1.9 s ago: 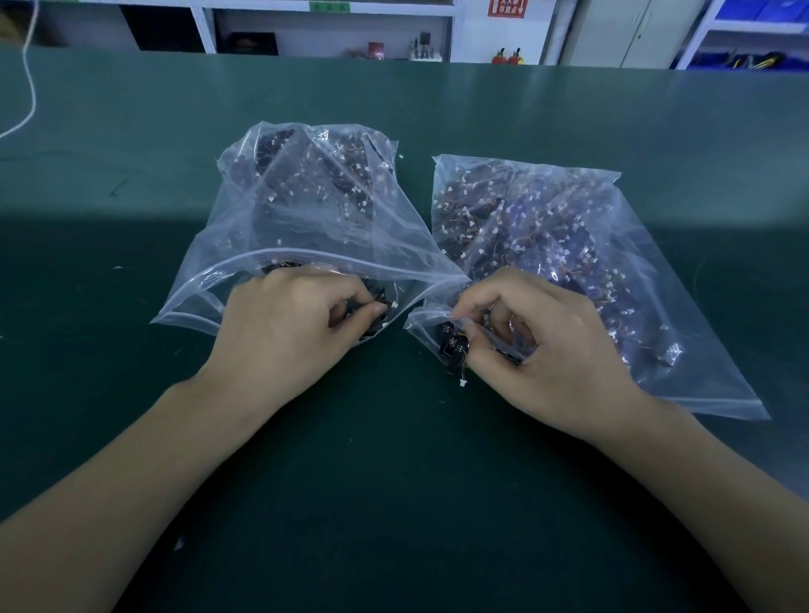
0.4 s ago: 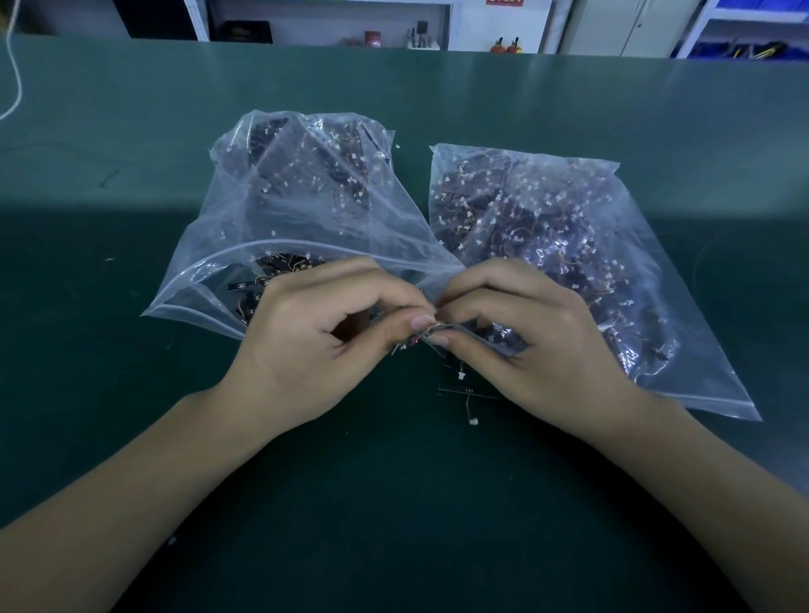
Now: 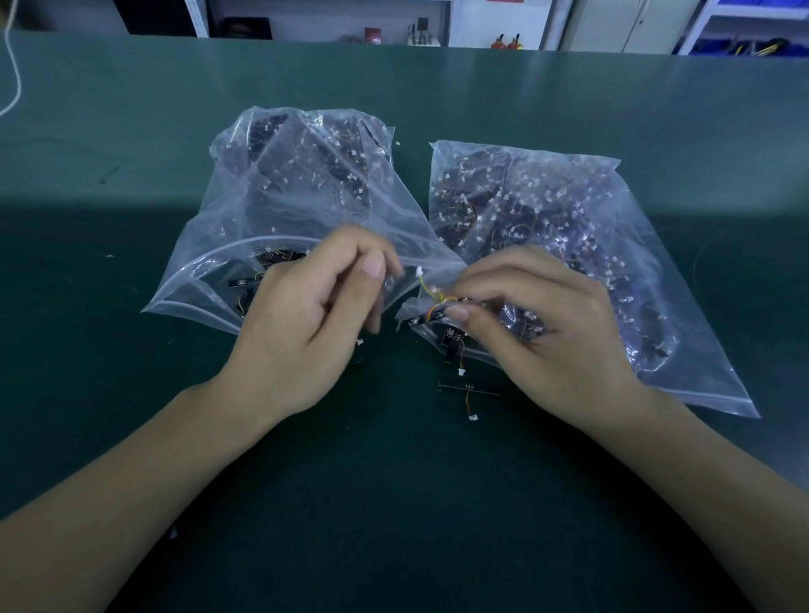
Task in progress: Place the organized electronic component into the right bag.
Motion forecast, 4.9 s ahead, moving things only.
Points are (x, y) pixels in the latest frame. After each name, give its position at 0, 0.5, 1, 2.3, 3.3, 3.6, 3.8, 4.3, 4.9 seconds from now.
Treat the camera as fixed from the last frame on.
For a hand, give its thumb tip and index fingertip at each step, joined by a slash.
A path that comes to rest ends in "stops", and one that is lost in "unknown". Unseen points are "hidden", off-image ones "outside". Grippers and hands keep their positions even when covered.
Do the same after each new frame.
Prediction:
tangled pair of small wired circuit boards: (436, 306) (428, 300) (432, 300) (419, 340) (445, 293) (441, 309) (440, 312) (438, 316) (421, 292)
left hand: (375, 262)/(390, 277) (426, 317)/(408, 262) (406, 292)/(407, 266) (403, 274)/(403, 265) (406, 287)/(406, 287) (417, 309)/(420, 312) (422, 313)/(418, 323) (421, 311)/(420, 325) (405, 281)/(402, 287)
right hand: (456, 296)/(453, 301) (456, 298)/(451, 294) (461, 295)/(448, 279) (454, 308)/(432, 320) (485, 273)/(466, 278) (469, 283)/(453, 291) (472, 282)/(456, 288) (445, 309)/(435, 285) (456, 288)/(442, 303)

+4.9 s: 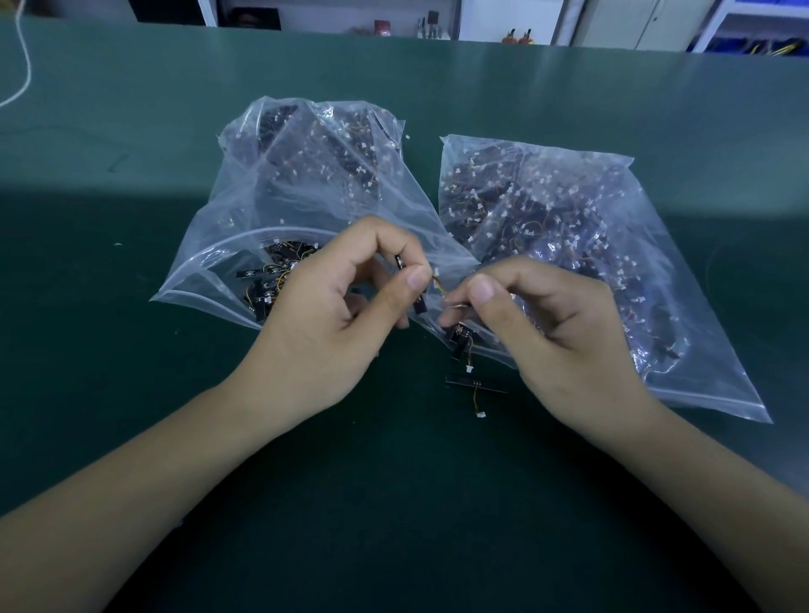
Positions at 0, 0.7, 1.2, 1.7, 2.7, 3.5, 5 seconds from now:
tangled pair of small wired circuit boards: (432, 287) (453, 286) (456, 294) (458, 303) (456, 292) (446, 293) hidden
left hand: (416, 275)/(413, 281) (432, 292)/(426, 298) (440, 307)/(436, 313) (433, 309)/(433, 311) (434, 298)/(431, 304) (427, 300)/(423, 309) (482, 412)/(481, 400)
right hand: (468, 283)/(454, 298) (463, 294)/(487, 277) (455, 308)/(478, 285) (446, 315)/(475, 292) (456, 301)/(480, 274) (444, 307)/(481, 297) (480, 278)/(456, 282)

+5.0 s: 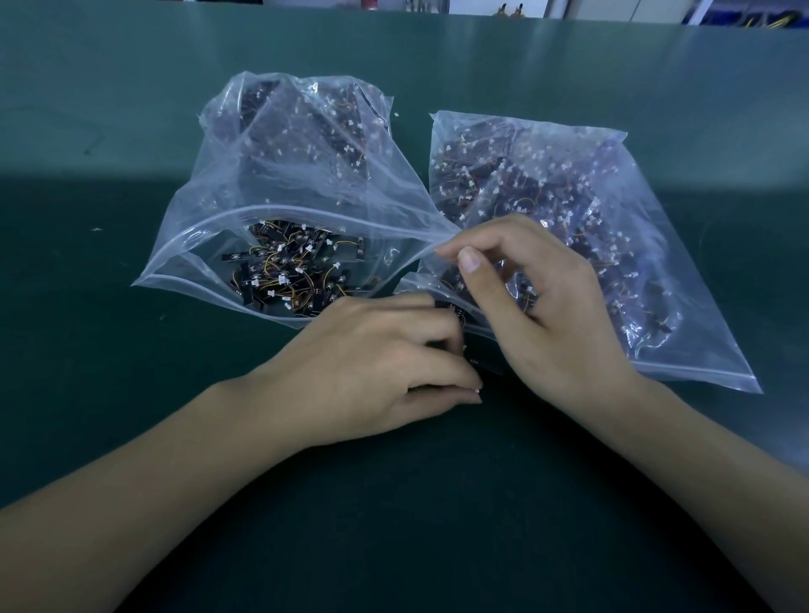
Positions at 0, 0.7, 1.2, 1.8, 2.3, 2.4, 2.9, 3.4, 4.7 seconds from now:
tangled pair of small wired circuit boards: hidden (390, 381) (390, 381) (390, 381) (390, 381) (390, 381) (390, 381) (390, 381) (429, 260)
small black circuit strip with wire and white plug: (475, 368) (429, 282) (441, 258) (438, 263) (437, 266) (434, 263) hidden hidden hidden
left hand: (476, 389)/(475, 378) (411, 245)/(407, 265) (413, 261)/(409, 275) (413, 265)/(406, 279) (411, 267)/(404, 281) (404, 262)/(397, 278) (401, 271)/(399, 291) (434, 328)/(436, 311) (424, 261)/(422, 248)
right hand: (472, 254)/(448, 259) (436, 287)/(437, 288) (459, 269)/(452, 272) (456, 274)/(449, 277) (450, 275)/(449, 273) (443, 300)/(442, 261) (471, 281)/(466, 249) (468, 282)/(461, 256) (447, 274)/(454, 284)

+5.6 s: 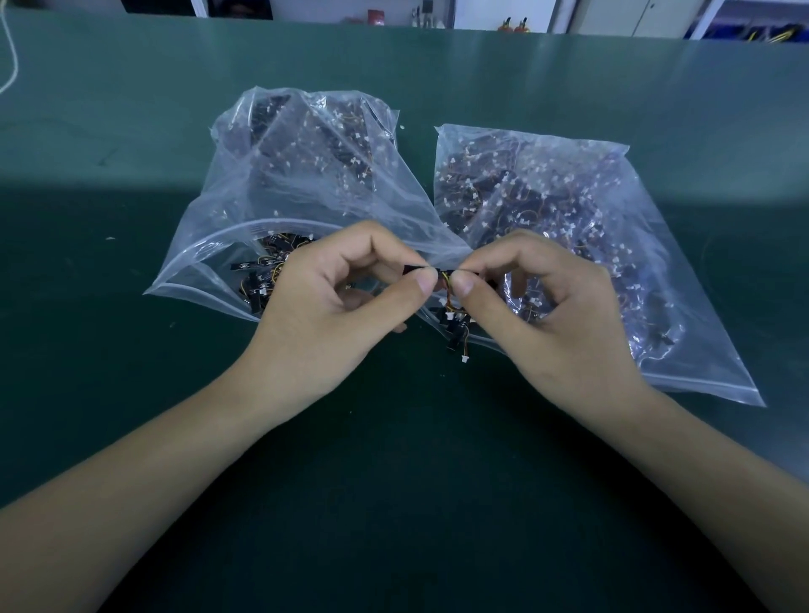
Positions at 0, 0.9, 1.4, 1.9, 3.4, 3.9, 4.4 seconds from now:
tangled pair of small wired circuit boards: (442, 281) (440, 285) (434, 295) (439, 290) (443, 276) (440, 262) (466, 273)
left hand: (424, 280)/(417, 286) (455, 331)/(447, 326) (434, 316)/(432, 316) (430, 313)/(422, 318) (431, 297)/(423, 248) (407, 262)/(422, 248) (418, 277)/(430, 261)
right hand: (458, 282)/(459, 289) (458, 281)/(455, 283) (456, 286)/(451, 246) (459, 276)/(480, 252) (462, 274)/(479, 240) (451, 285)/(466, 241) (497, 284)/(487, 241)

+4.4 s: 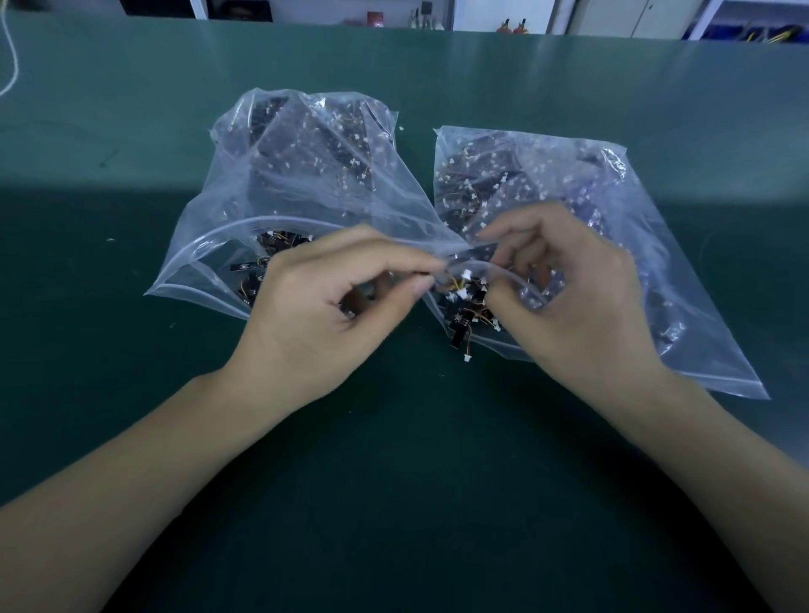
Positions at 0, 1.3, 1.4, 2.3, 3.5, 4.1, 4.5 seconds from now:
left hand: (416, 277)/(428, 261) (430, 316)/(437, 306) (433, 316)/(442, 303) (344, 284)/(332, 290) (425, 277)/(420, 253) (405, 269)/(404, 288) (414, 277)/(410, 296)
right hand: (495, 284)/(484, 241) (483, 289)/(467, 264) (482, 289)/(468, 265) (454, 302)/(458, 275) (464, 277)/(464, 282) (461, 283)/(460, 281) (457, 288)/(461, 290)

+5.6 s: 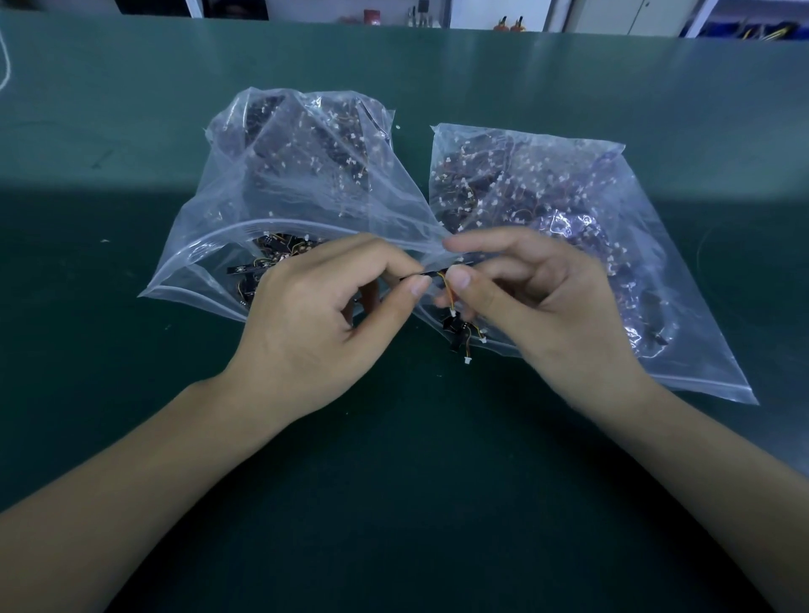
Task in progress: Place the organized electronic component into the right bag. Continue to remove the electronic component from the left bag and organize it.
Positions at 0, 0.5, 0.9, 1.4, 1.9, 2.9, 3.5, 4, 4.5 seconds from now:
small black circuit strip with wire and white plug: (441, 273) (436, 281) (437, 280) (430, 255) (442, 296) hidden hidden hidden hidden
left hand: (412, 273)/(411, 288) (412, 281)/(405, 302) (413, 281)/(406, 300) (386, 252)/(410, 242) (407, 284)/(404, 289) (405, 296)/(383, 316) (360, 271)/(367, 259) (348, 291)/(347, 288) (361, 258)/(380, 269)
right hand: (460, 272)/(453, 247) (452, 285)/(446, 283) (454, 283)/(449, 280) (459, 315)/(447, 258) (482, 271)/(473, 249) (459, 298)/(449, 282) (458, 300)/(447, 287) (452, 302)/(445, 288) (449, 290)/(453, 262)

